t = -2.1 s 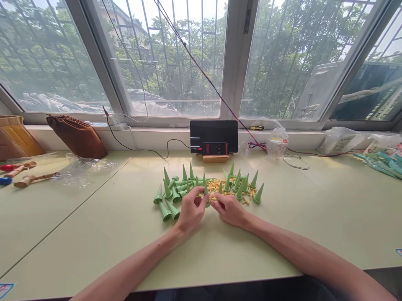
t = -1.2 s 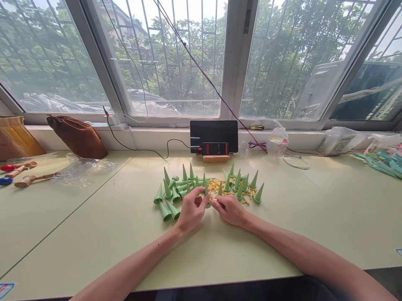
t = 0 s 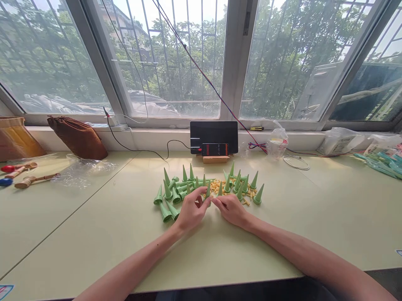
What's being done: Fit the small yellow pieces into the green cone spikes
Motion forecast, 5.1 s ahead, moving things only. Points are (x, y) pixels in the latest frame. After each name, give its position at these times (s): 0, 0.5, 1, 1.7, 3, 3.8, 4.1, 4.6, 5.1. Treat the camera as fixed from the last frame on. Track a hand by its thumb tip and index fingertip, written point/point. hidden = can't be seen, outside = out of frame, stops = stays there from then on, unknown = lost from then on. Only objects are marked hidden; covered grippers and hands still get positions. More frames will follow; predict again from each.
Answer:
green cone spike: (208, 193) (208, 197) (208, 196) (207, 201) (207, 202) (208, 200) (207, 198) (207, 199) (209, 206)
left hand: (212, 198)/(211, 193) (214, 198)/(213, 191) (215, 201)/(214, 192) (216, 200)/(214, 194) (216, 201)/(214, 197) (218, 205)/(216, 196) (218, 203)/(217, 202) (218, 204)/(215, 204) (213, 205)/(218, 205)
right hand: (214, 199)/(224, 210) (214, 198)/(213, 203) (215, 197)/(220, 209) (214, 199)/(220, 209) (214, 199)/(223, 209) (216, 198)/(220, 210) (216, 196)/(220, 207) (217, 197)/(222, 208) (219, 200)/(224, 210)

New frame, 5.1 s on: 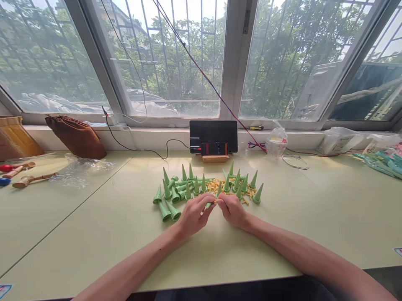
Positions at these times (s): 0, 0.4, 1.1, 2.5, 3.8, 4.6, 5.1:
right hand: (219, 200)/(223, 209) (218, 200)/(224, 209) (218, 200)/(224, 208) (218, 198)/(219, 208) (217, 197)/(215, 208) (216, 201)/(212, 195) (215, 203)/(214, 205)

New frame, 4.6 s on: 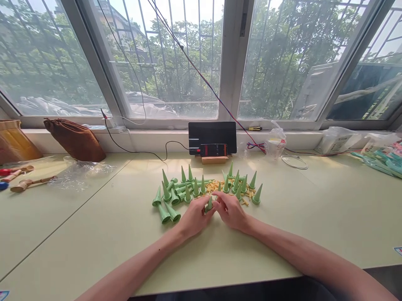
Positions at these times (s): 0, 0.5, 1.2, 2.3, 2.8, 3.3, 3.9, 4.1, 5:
green cone spike: (209, 205) (210, 209) (224, 187) (252, 176) stops
green cone spike: (219, 188) (219, 188) (219, 188) (219, 188) (219, 188) (219, 188) (219, 188) (219, 188) (210, 201)
left hand: (214, 208)/(211, 211) (212, 212)/(217, 213) (216, 214)/(217, 202) (217, 214)/(218, 210) (217, 215)/(219, 211) (217, 214)/(219, 210) (217, 213)/(219, 210) (216, 212)/(219, 209) (215, 209)/(217, 199)
right hand: (215, 202)/(211, 197) (214, 204)/(214, 206) (232, 185)/(231, 187) (256, 166)/(255, 170) (252, 167)/(253, 174) (258, 160)/(256, 163) (225, 179)/(222, 177) (219, 185)/(221, 177) (216, 200)/(218, 204)

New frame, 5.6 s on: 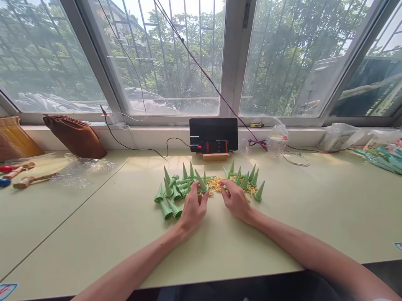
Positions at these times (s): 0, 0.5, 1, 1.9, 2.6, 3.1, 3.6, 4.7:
green cone spike: (202, 183) (201, 183) (205, 185) (206, 188) (206, 190) (209, 193) stops
left hand: (209, 192)/(206, 187) (208, 191)/(206, 186) (212, 194)/(210, 187) (214, 195)/(210, 193) (214, 197)/(209, 195) (215, 201)/(211, 200) stops
right hand: (223, 188)/(218, 185) (218, 199)/(206, 196) (216, 199)/(210, 199) (218, 196)/(214, 197) (217, 198)/(209, 193) (216, 199)/(211, 195) (217, 198)/(210, 190) (217, 197)/(214, 197)

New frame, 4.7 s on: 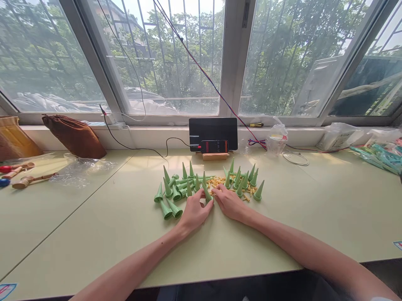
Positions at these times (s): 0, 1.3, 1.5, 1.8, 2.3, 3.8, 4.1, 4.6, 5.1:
green cone spike: (207, 193) (208, 188) (209, 188) (206, 188) (210, 189) (210, 187) stops
left hand: (215, 200)/(210, 201) (215, 196)/(212, 198) (215, 196)/(212, 197) (214, 193)/(212, 193) (218, 196)/(218, 192) (214, 192)/(211, 184) stops
right hand: (217, 197)/(213, 196) (219, 189)/(217, 189) (219, 190)/(217, 190) (219, 190)/(217, 190) (218, 193)/(215, 192) (221, 188)/(224, 198) (221, 188)/(224, 198) (220, 188)/(224, 197) (219, 189)/(217, 188)

